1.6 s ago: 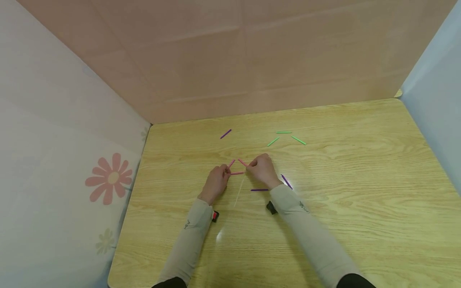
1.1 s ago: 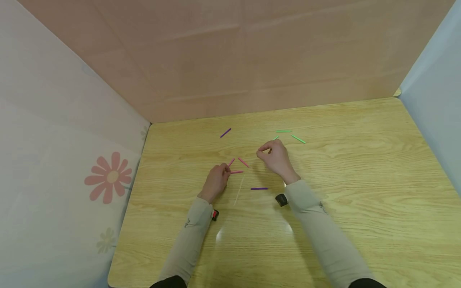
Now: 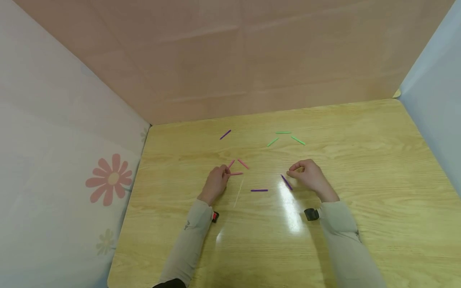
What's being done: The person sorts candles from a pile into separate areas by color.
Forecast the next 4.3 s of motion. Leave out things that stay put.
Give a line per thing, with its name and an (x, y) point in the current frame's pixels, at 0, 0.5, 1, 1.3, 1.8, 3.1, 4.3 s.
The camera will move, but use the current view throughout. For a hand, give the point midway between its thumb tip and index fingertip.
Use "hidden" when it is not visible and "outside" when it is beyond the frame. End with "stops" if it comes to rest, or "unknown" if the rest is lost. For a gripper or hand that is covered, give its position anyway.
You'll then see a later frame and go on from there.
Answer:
purple candle: (287, 182) (287, 182) (285, 181) (285, 182) (285, 181) (310, 164) (310, 163)
right hand: (294, 174) (294, 189) (295, 191) (296, 192) (296, 191) (320, 171) (319, 172)

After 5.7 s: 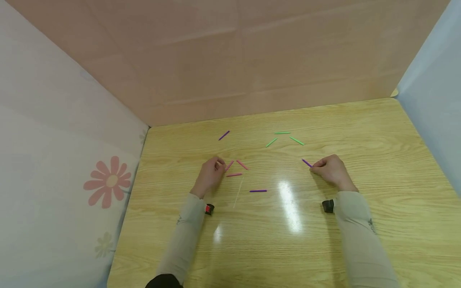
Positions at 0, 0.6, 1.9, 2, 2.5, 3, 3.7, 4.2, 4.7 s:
left hand: (228, 166) (219, 141) (223, 140) (223, 140) (224, 140) (223, 141) (222, 142) (219, 143) (229, 139)

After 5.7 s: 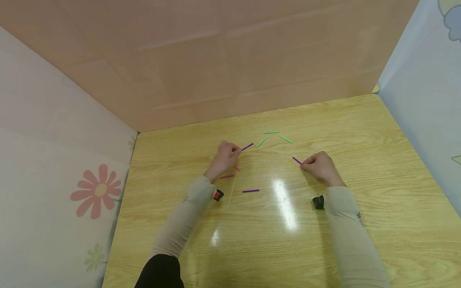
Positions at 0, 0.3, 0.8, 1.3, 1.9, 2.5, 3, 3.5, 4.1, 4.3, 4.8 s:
purple candle: (247, 147) (258, 152) (272, 162) (279, 167) stops
left hand: (244, 152) (254, 157) (270, 166) (278, 171) (281, 172) (282, 172) (282, 172) (281, 173) (274, 176) (267, 178) (252, 186)

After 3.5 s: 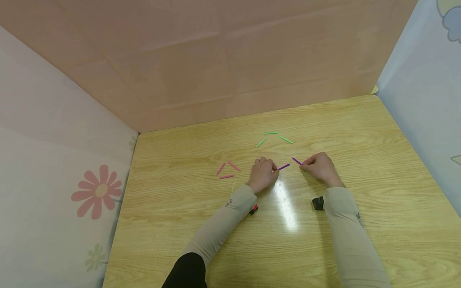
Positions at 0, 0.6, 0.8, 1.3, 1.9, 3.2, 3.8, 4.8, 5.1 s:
purple candle: (252, 191) (252, 191) (252, 191) (252, 191) (252, 191) (251, 191) (255, 190) (281, 184) (286, 182)
left hand: (281, 173) (274, 176) (267, 178) (252, 186) (247, 194) (247, 196) (251, 194) (279, 187) (283, 185)

